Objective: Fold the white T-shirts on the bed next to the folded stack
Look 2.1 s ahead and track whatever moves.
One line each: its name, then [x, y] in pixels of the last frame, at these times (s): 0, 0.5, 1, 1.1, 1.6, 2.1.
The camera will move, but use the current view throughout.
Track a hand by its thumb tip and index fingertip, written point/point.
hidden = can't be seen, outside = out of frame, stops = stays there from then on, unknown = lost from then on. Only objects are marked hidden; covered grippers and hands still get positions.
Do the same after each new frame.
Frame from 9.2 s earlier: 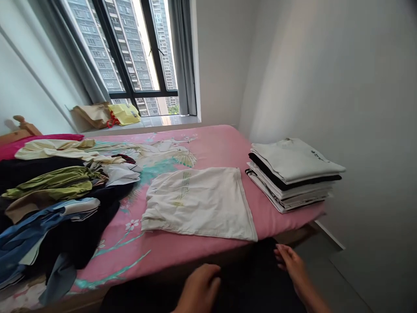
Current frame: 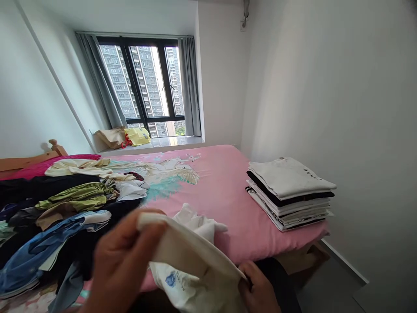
white T-shirt with green print and blue logo: [195, 265] [195, 249] [195, 236] [195, 230] [201, 207] [204, 204]

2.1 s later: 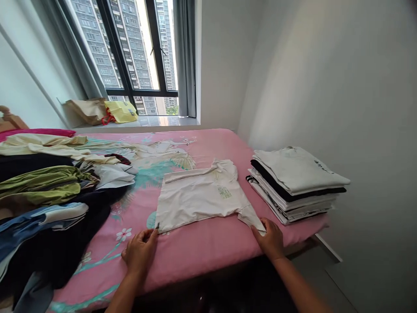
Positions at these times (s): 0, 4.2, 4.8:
white T-shirt with green print and blue logo: [202, 197] [193, 221] [191, 218]
left hand: [155, 230]/[152, 231] [126, 280]/[134, 273] [122, 285]/[127, 276]
right hand: [253, 227]/[260, 220] [262, 245]/[264, 241] [269, 247]/[270, 246]

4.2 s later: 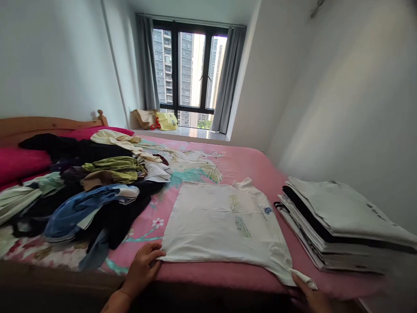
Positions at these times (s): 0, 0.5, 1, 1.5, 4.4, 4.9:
white T-shirt with green print and blue logo: [222, 226] [219, 222] [223, 218] hidden [222, 223] [221, 223]
left hand: [160, 258]/[165, 255] [157, 260]/[161, 255] [221, 248]/[224, 241] unknown
right hand: [291, 278]/[293, 275] [300, 281]/[301, 282] [309, 279]/[305, 279] [305, 247]/[293, 246] [292, 268]/[290, 274] [314, 282]/[311, 285]

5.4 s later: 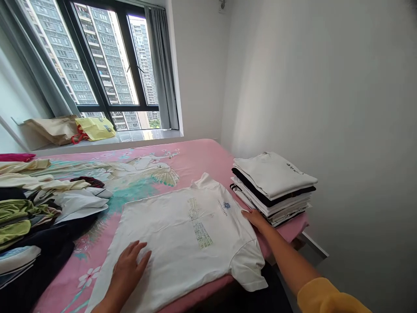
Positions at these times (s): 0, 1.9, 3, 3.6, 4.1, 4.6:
white T-shirt with green print and blue logo: [179, 239] [177, 227] [178, 222] [176, 214] [177, 214] [192, 207]
left hand: [149, 251]/[147, 243] [167, 239]/[166, 224] unknown
right hand: [242, 211]/[244, 215] [204, 179]/[204, 179] [193, 217]/[189, 206] [224, 195]/[221, 193] [224, 196]/[224, 194] [232, 186]/[231, 183]

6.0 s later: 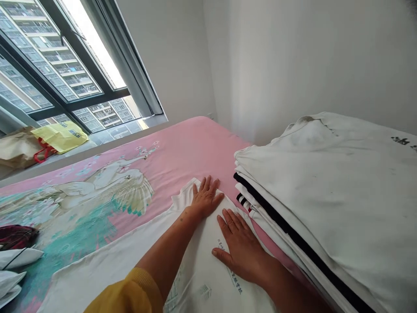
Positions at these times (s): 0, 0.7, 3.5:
white T-shirt with green print and blue logo: [169, 278] outside outside
left hand: [222, 195]/[218, 181] outside outside
right hand: [213, 248]/[219, 217] [216, 252]/[220, 221] outside

